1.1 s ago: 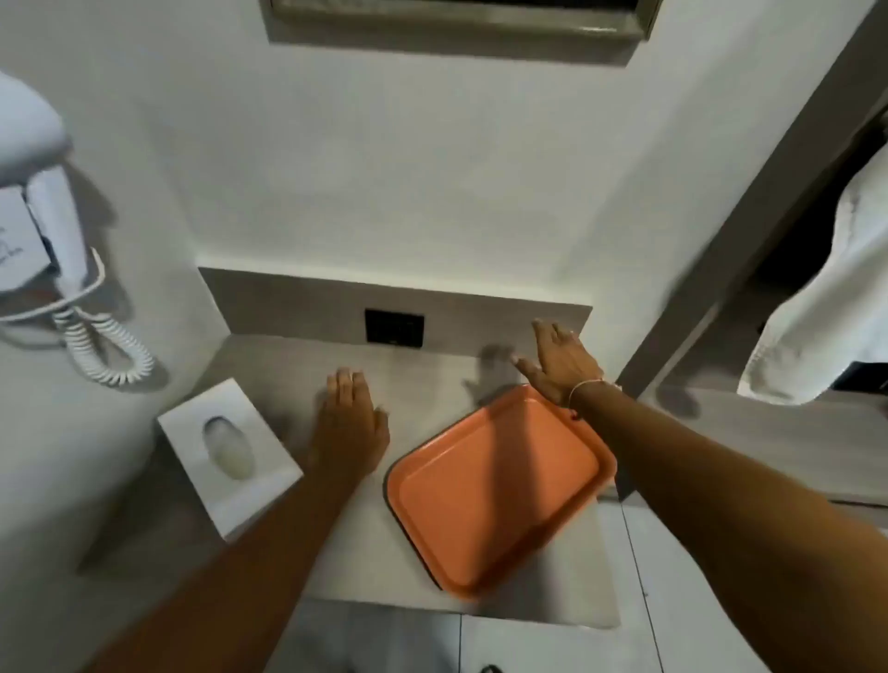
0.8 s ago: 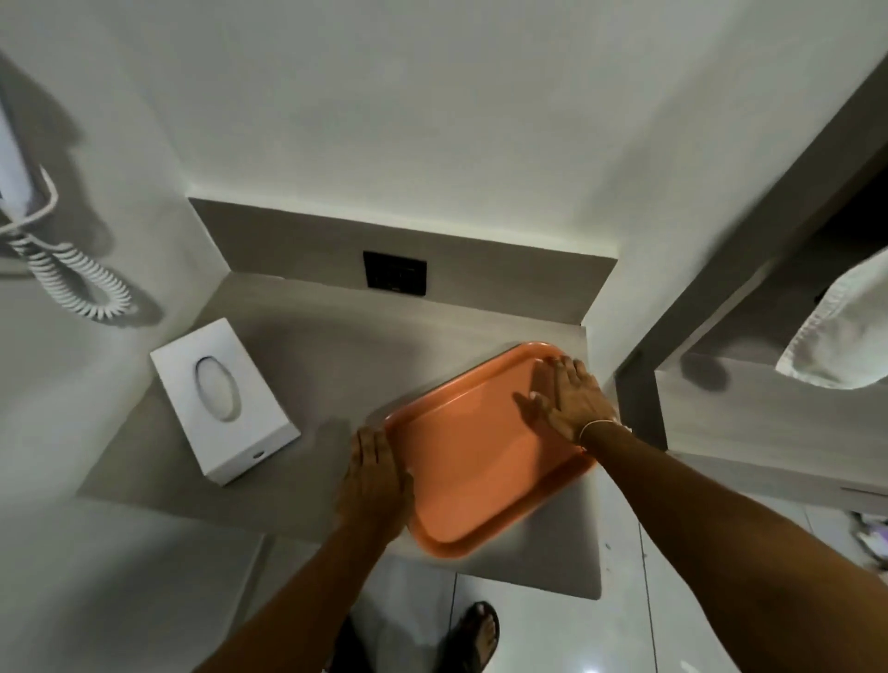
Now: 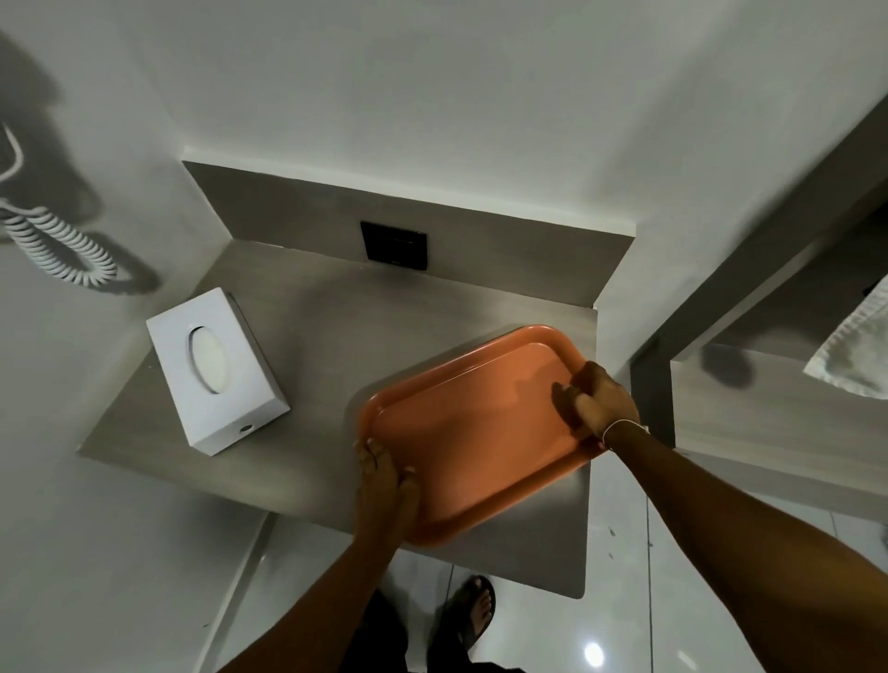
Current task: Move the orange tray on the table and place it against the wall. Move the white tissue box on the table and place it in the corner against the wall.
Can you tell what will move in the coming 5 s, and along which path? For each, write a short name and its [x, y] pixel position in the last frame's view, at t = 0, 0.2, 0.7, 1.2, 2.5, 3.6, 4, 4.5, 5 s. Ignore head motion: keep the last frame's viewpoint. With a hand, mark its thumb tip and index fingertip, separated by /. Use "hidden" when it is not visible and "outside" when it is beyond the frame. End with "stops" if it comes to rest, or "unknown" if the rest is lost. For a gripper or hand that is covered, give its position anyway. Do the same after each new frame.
orange tray: [481, 433] [473, 428] [443, 364] [452, 357] [458, 333] [476, 339] stops
white tissue box: [215, 368] [215, 368] [215, 368] [215, 368] [215, 368] [193, 352] [194, 308] [186, 262] [138, 241]
left hand: [408, 469]/[370, 438] [389, 457]/[365, 423] [349, 338]/[354, 321] [365, 325]/[363, 296] [362, 382]/[358, 350] [201, 391]/[168, 362] [192, 346]/[178, 316] [183, 291]/[198, 268] [182, 386]/[157, 363]
right hand: [554, 384]/[572, 374] [552, 383]/[567, 373] [527, 373]/[534, 369] [534, 379]/[537, 361] [461, 392]/[497, 366] [235, 369]/[232, 321] [238, 349]/[249, 304] [227, 317]/[241, 275] [228, 367]/[225, 325]

